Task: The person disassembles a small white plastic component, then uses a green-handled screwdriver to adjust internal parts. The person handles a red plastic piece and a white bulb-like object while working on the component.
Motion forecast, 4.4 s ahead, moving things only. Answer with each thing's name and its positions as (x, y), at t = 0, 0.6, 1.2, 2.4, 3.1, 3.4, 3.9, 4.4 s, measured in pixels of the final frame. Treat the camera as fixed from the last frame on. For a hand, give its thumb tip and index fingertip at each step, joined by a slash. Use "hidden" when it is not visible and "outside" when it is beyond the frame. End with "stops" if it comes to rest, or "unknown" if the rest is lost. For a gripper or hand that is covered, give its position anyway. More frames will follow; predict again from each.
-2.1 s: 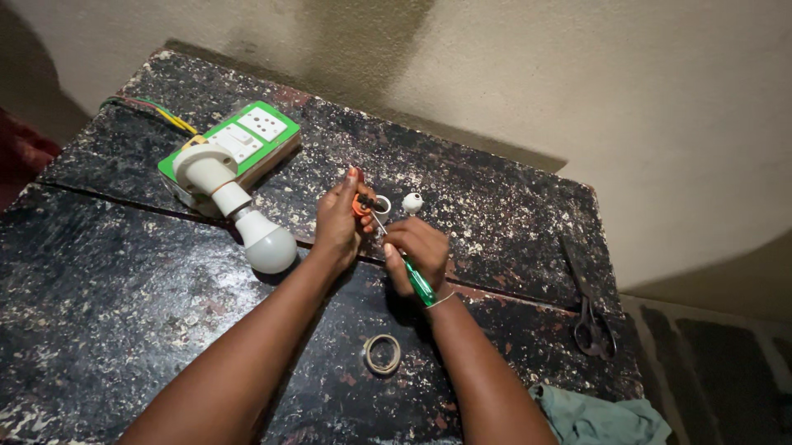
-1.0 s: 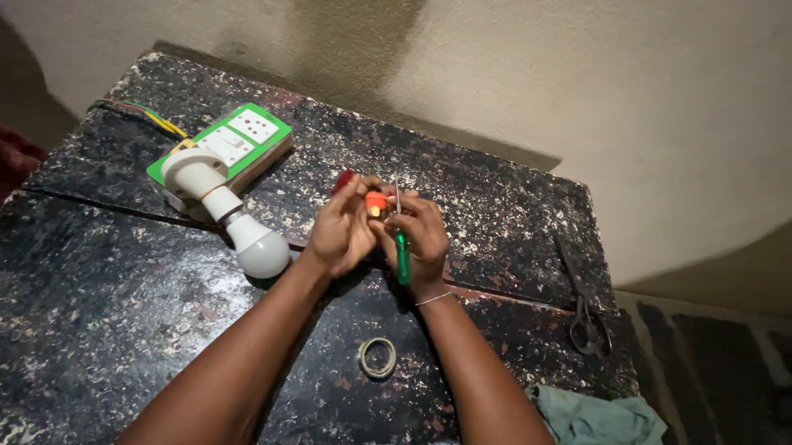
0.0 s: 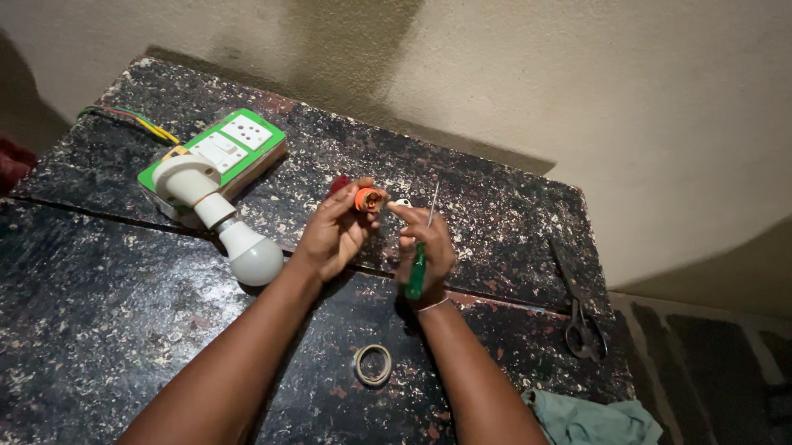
green-handled screwdriver: (421, 247) (392, 260) (388, 258) (390, 261) (387, 261) (389, 260) (387, 263) (394, 259)
right hand: (404, 237)/(402, 229) (369, 232)/(380, 231) (372, 233)/(379, 229) (374, 237)/(380, 234) (375, 238)/(381, 232) (375, 236)/(382, 230) (379, 236)/(384, 234) (381, 231)/(387, 228)

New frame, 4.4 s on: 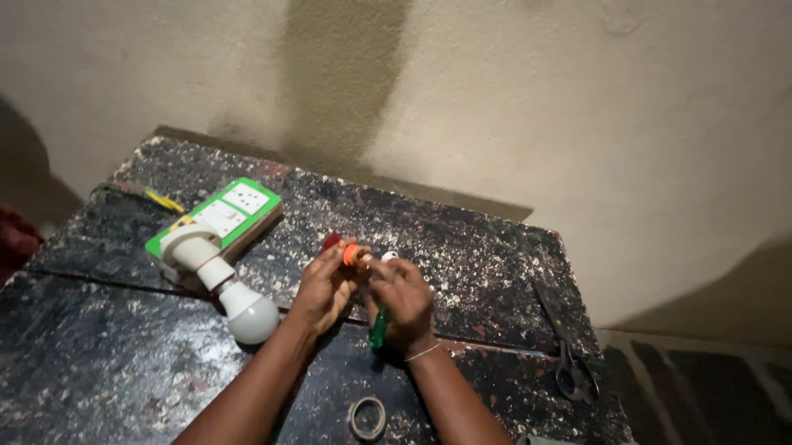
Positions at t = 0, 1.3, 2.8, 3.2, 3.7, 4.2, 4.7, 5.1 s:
green-handled screwdriver: (382, 311) (373, 307) (382, 314) (378, 317) (371, 314) (407, 298) (404, 303) (420, 274)
left hand: (340, 248)/(353, 243) (348, 253)/(365, 238) (344, 249)/(365, 242) (347, 249)/(362, 249) (346, 249)/(364, 254) (364, 261)/(334, 223) (368, 264)/(341, 222) (366, 264)/(349, 230)
right hand: (369, 285)/(374, 283) (360, 291)/(364, 279) (360, 286)/(369, 285) (361, 293)/(369, 293) (359, 292)/(363, 285) (387, 287)/(389, 274) (394, 282)/(400, 274) (403, 256)/(415, 263)

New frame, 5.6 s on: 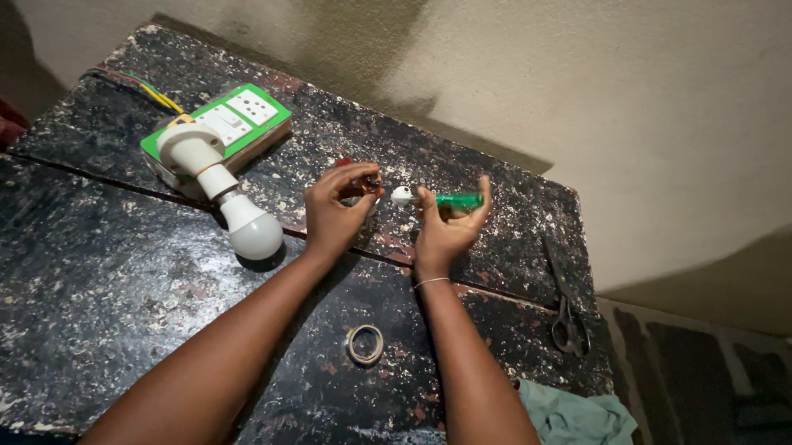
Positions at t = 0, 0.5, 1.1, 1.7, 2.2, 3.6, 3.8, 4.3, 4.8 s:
green-handled screwdriver: (439, 199) (435, 206) (425, 210) (425, 212) (424, 210) (427, 206) stops
right hand: (426, 194)/(471, 182) (425, 202)/(486, 192) (412, 207)/(466, 202) (415, 208)/(463, 205) (413, 208)/(462, 205) (413, 203)/(456, 197) (419, 199)/(466, 193) (425, 199)/(457, 190) (427, 201)/(450, 198)

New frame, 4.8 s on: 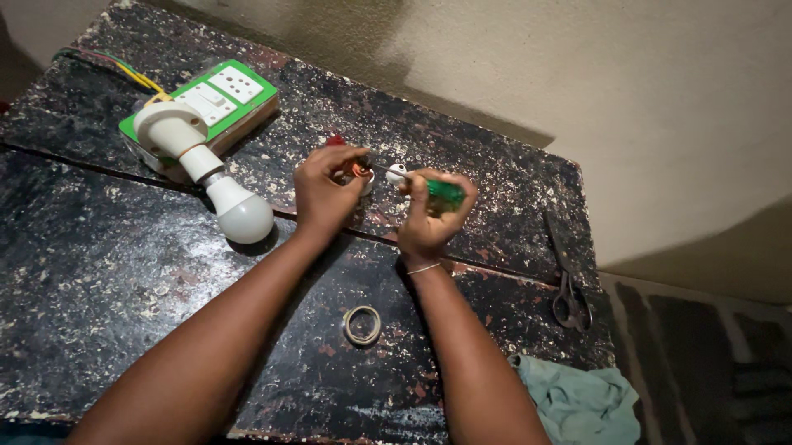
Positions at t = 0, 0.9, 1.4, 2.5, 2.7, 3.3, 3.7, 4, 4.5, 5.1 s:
orange plastic bulb-holder core: (356, 168) (349, 167) (349, 167) (344, 167) (339, 167) (338, 167) (336, 167) (335, 167) (336, 168) (343, 166)
green-handled screwdriver: (424, 184) (412, 194) (410, 194) (405, 186) (407, 176) (406, 172) (402, 170) (400, 171) (398, 171) (402, 183)
left hand: (363, 176)/(366, 149) (359, 172)/(362, 158) (358, 171)/(359, 158) (348, 170)/(356, 155) (342, 170)/(354, 156) (339, 173)/(352, 158) (337, 174)/(350, 158) (337, 173)/(347, 156) (337, 173)/(347, 155) (353, 169)/(352, 156)
right hand: (420, 178)/(444, 175) (407, 195)/(433, 191) (401, 196)/(434, 193) (396, 183)/(427, 169) (404, 179)/(449, 154) (413, 171)/(431, 155) (409, 174)/(425, 147) (414, 171)/(421, 159) (410, 179)/(418, 159) (410, 193)/(423, 191)

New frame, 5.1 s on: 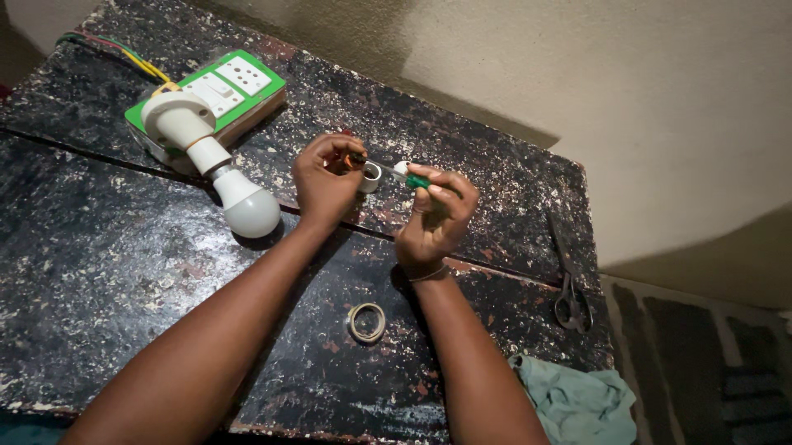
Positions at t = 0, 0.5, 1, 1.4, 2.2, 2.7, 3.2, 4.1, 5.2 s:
orange plastic bulb-holder core: (350, 161) (351, 159) (348, 158) (342, 158) (356, 156) (369, 150) (367, 152) (362, 154) (359, 161)
green-handled screwdriver: (412, 179) (410, 181) (404, 180) (402, 171) (317, 276) (317, 276) (317, 276) (371, 203) (429, 188)
left hand: (360, 164)/(360, 150) (362, 162)/(362, 150) (354, 163)/(361, 148) (343, 165)/(357, 150) (372, 164)/(360, 144) (362, 147)/(371, 134) (356, 140)/(369, 144) (353, 136)/(367, 153) (361, 171)/(374, 147)
right hand: (419, 190)/(433, 188) (413, 192)/(425, 192) (417, 191)/(424, 185) (421, 185)/(434, 163) (335, 255)/(333, 248) (326, 300)/(307, 272) (323, 297)/(308, 270) (369, 217)/(358, 216) (431, 193)/(463, 184)

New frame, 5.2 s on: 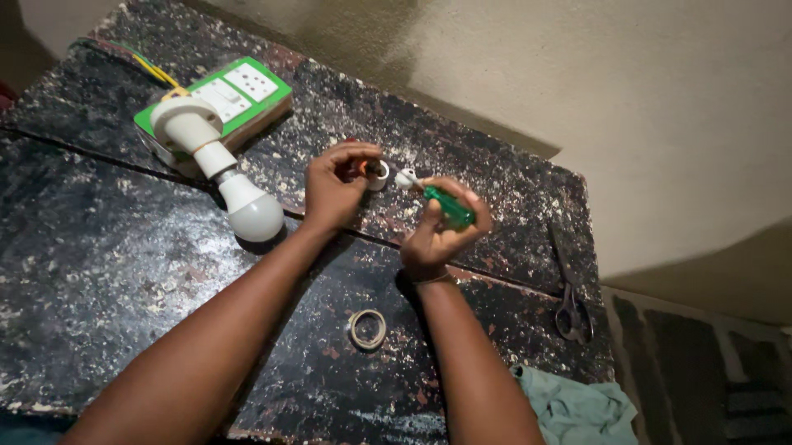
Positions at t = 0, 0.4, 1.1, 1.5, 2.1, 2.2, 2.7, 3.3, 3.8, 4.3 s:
orange plastic bulb-holder core: (363, 167) (367, 165) (368, 167) (371, 174) (379, 170) (378, 170) (381, 173) (384, 172) (395, 171) (395, 171)
green-handled screwdriver: (433, 195) (424, 194) (420, 199) (450, 194) (406, 188) (407, 189) (407, 188) (408, 186) (417, 186) (417, 185)
left hand: (364, 177)/(378, 154) (375, 177)/(374, 151) (379, 180)/(376, 152) (391, 184)/(389, 151) (389, 182)/(379, 135) (386, 182)/(378, 135) (391, 182)/(385, 140) (394, 186)/(385, 139) (382, 161)/(383, 140) (379, 165)/(382, 148)
right hand: (435, 200)/(466, 192) (424, 199)/(452, 189) (414, 202)/(440, 193) (449, 199)/(477, 189) (385, 188)/(393, 161) (381, 186)/(389, 162) (386, 183)/(391, 164) (394, 194)/(395, 158) (397, 184)/(405, 161) (395, 183)/(404, 161)

